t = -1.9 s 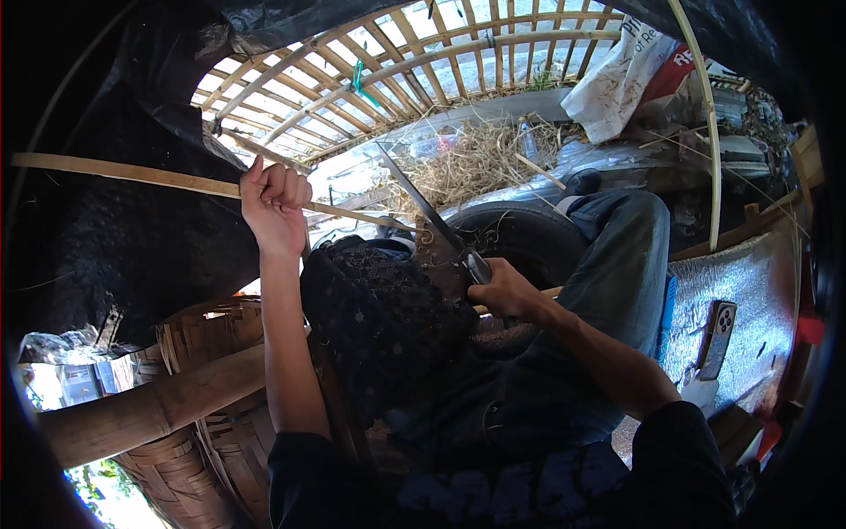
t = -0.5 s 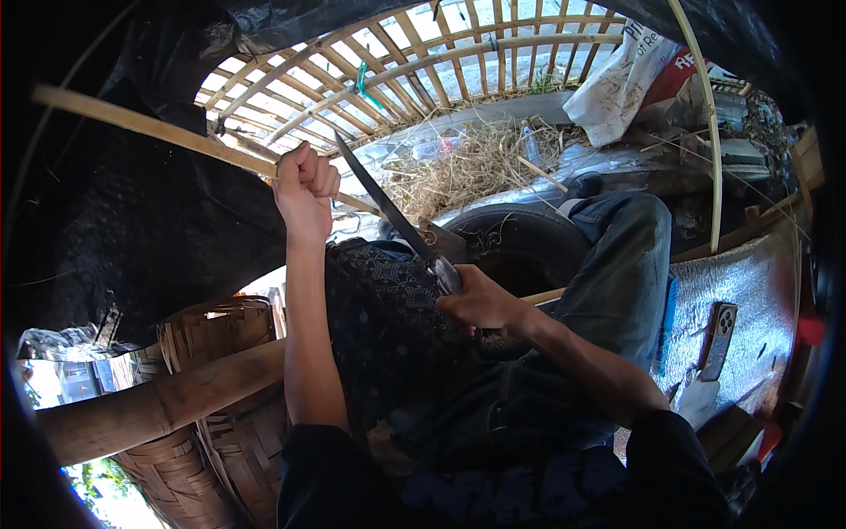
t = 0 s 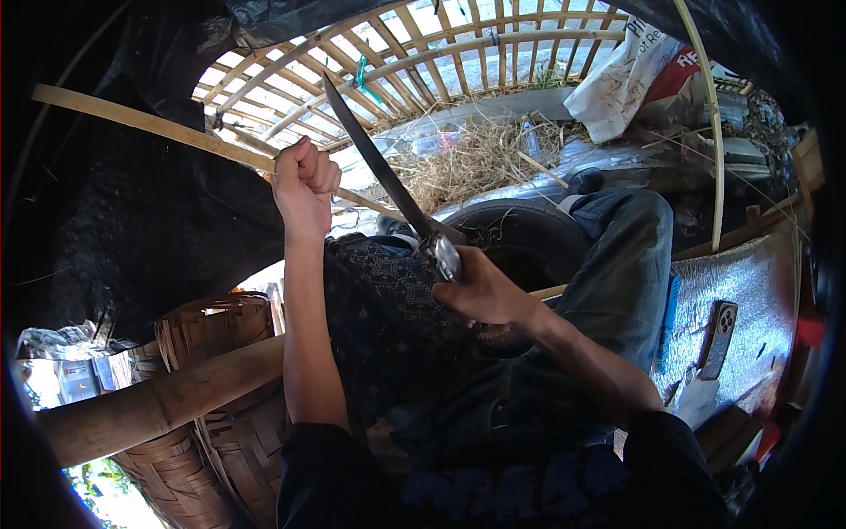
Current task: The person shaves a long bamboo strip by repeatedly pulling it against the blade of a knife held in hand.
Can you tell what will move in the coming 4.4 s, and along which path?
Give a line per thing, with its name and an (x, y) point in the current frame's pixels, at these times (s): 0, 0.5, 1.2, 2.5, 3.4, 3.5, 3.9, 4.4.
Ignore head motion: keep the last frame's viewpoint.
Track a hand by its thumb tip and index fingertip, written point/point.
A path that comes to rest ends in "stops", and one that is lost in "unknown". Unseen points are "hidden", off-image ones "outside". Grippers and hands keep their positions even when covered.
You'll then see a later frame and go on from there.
long bamboo strip: (238, 153) (246, 144) (234, 163) (232, 160) (244, 140) (245, 135) (237, 144) (233, 151)
right hand: (442, 283)/(446, 282) (439, 290)/(443, 290) (433, 281)/(436, 276) (442, 277)/(442, 265) (436, 285)/(442, 275) (434, 278)/(438, 264) (443, 277)/(447, 264) (441, 281)/(443, 272)

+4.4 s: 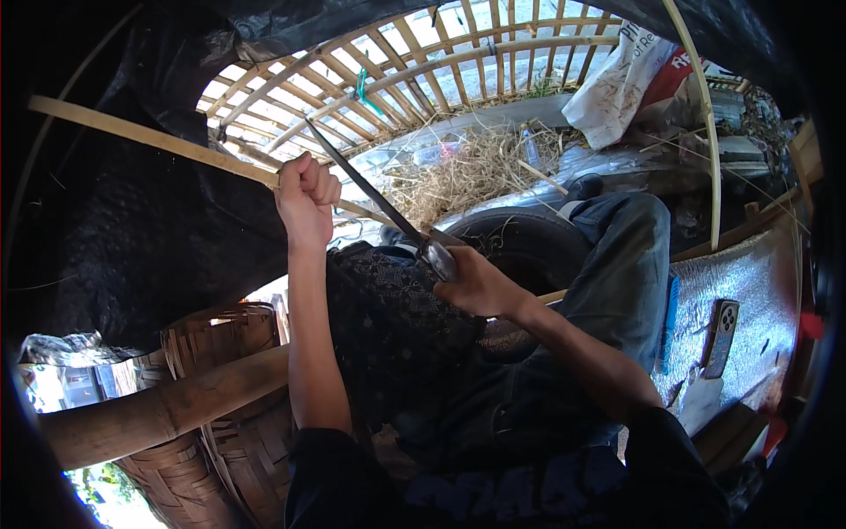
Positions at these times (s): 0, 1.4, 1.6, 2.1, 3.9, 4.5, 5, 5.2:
long bamboo strip: (238, 167) (245, 205) (242, 211) (237, 213) hidden (234, 204) (236, 204) (242, 197)
long-bladed knife: (393, 214) (426, 225) (421, 222) (425, 225) (417, 235) (410, 220) (412, 207) (430, 233)
left hand: (301, 154)/(296, 193) (276, 178)/(276, 218) (270, 180)/(272, 221) (262, 181)/(263, 221) unknown
right hand: (441, 289)/(443, 280) (468, 273)/(471, 274) (467, 270)/(471, 267) (467, 271)/(469, 267) (466, 282)/(467, 277) (465, 268)/(464, 261) (466, 259)/(467, 255) (477, 272)/(477, 269)

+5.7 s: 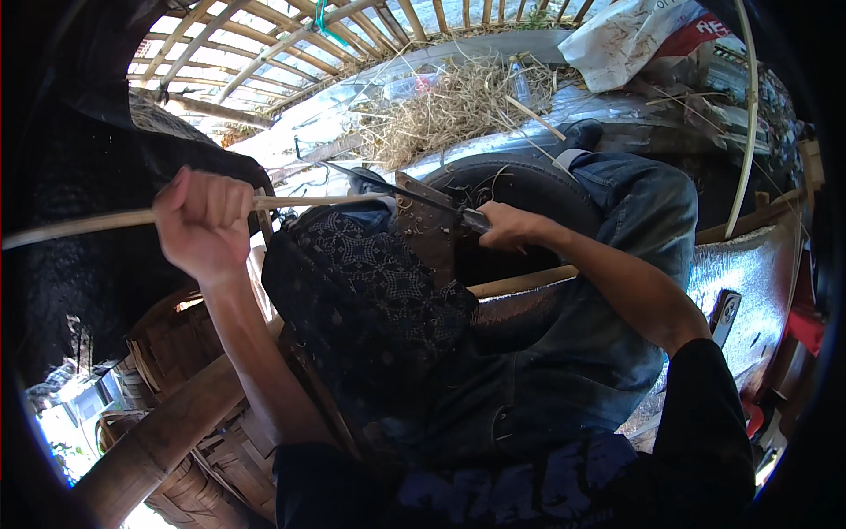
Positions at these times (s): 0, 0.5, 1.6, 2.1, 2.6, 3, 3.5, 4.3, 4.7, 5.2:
long bamboo strip: (151, 213) (150, 224) (156, 231) (162, 223) (158, 215) (161, 225) (163, 230) (156, 242) (149, 235) (156, 203)
long-bladed knife: (415, 197) (417, 194) (416, 197) (424, 199) (435, 202) (398, 189) (426, 196) (430, 197) (426, 173) (418, 186)
right hand: (480, 235)/(480, 230) (485, 230)/(482, 223) (484, 230)/(480, 220) (489, 233)/(487, 225) (487, 237)/(483, 230) (482, 233)/(475, 225) (489, 230)/(493, 225) (495, 234)/(493, 228) (483, 230)/(489, 228) (461, 256)/(469, 254)

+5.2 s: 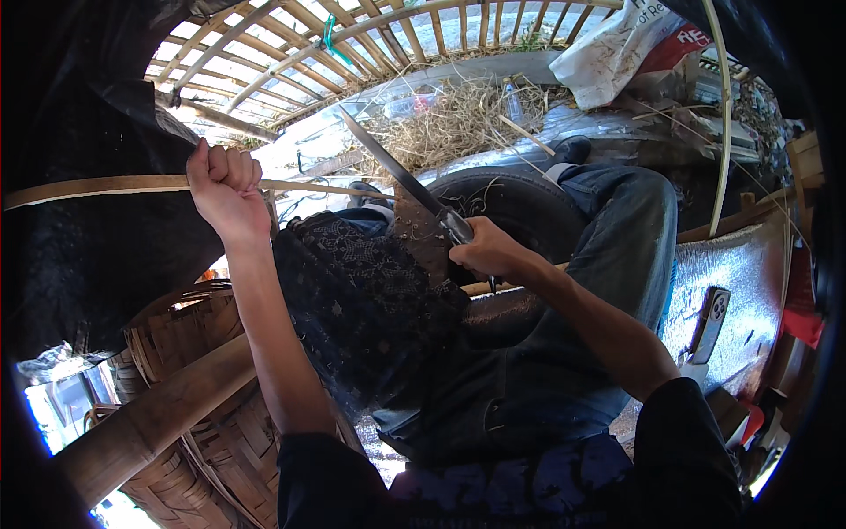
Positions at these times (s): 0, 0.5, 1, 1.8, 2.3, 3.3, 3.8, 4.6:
long bamboo strip: (180, 183) (185, 200) (171, 232) (174, 227) (176, 224) (188, 232) (190, 240) (190, 265)
long-bladed knife: (416, 189) (427, 180) (416, 202) (412, 182) (418, 201) (420, 197) (414, 190) (423, 166)
left hand: (200, 142)/(213, 187) (206, 156)/(221, 196) (186, 198)/(204, 220) (191, 185)/(209, 227) (197, 183)/(211, 224) (188, 186)/(219, 223) (196, 196)/(220, 232) (200, 208)/(224, 251)
right hand: (455, 254)/(463, 252) (467, 244)/(473, 247) (452, 252)/(455, 250) (453, 244)/(456, 243) (457, 249)/(461, 247) (463, 244)/(469, 240) (456, 249)/(458, 249) (465, 227)/(468, 224)

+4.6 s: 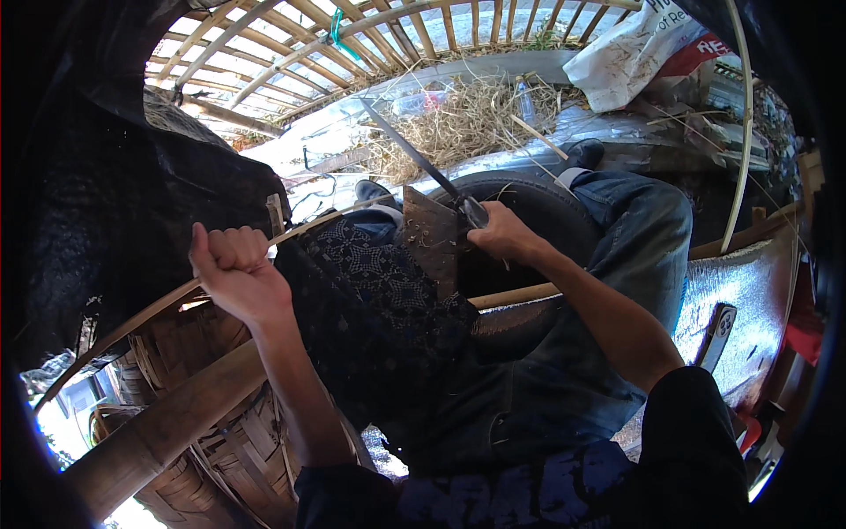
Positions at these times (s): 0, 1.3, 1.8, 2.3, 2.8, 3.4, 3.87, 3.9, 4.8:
long bamboo strip: (189, 287) (194, 267) (191, 274) (189, 280) (196, 275) (191, 282) (191, 281) (191, 282) (191, 247)
long-bladed knife: (432, 172) (410, 168) (417, 185) (417, 173) (418, 184) (417, 197) (422, 191) (420, 189) (426, 177)
left hand: (197, 226)/(224, 271) (213, 217)/(231, 266) unknown
right hand: (475, 236)/(478, 233) (462, 237)/(461, 230) (470, 247)/(471, 242) (466, 247)/(467, 243) (467, 248)/(467, 242) (469, 254)/(471, 246) (475, 248)/(473, 238) stops

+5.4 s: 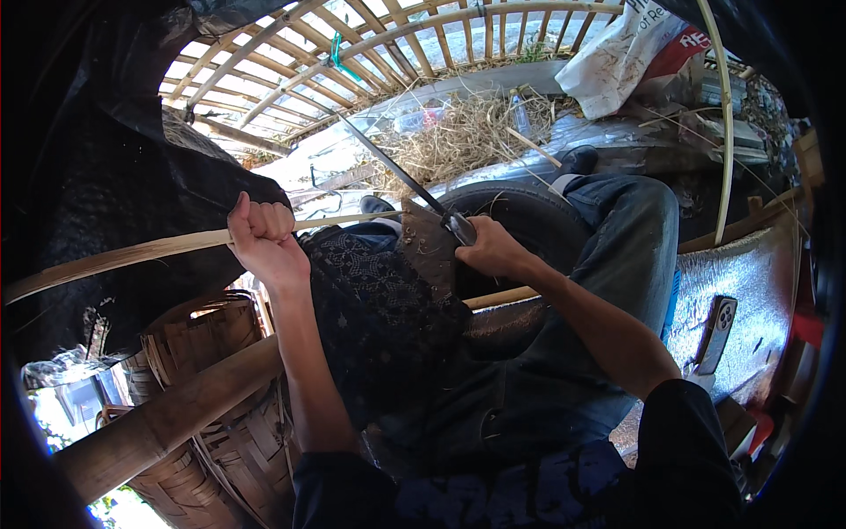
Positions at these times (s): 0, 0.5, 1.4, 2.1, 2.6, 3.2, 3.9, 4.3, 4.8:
long bamboo strip: (211, 238) (213, 226) (214, 234) (227, 218) (223, 223) (220, 224) (224, 215) (219, 220) (211, 216)
long-bladed knife: (418, 189) (415, 191) (387, 202) (385, 201) (391, 196) (386, 178) (393, 200) stops
left hand: (239, 197)/(252, 242) (241, 187)/(249, 233) (248, 195)/(255, 241) (270, 187)/(269, 230) (260, 189)/(265, 234) (255, 190)/(258, 234) (267, 182)/(267, 226) (253, 183)/(257, 229) (242, 184)/(249, 227)
right hand: (462, 251)/(468, 247) (458, 250)/(464, 249) (434, 258)/(435, 257) (433, 261)/(428, 257) (431, 251)/(429, 248) (434, 242)/(436, 241) (445, 251)/(446, 244) (450, 262)/(452, 256) (460, 252)/(458, 245)

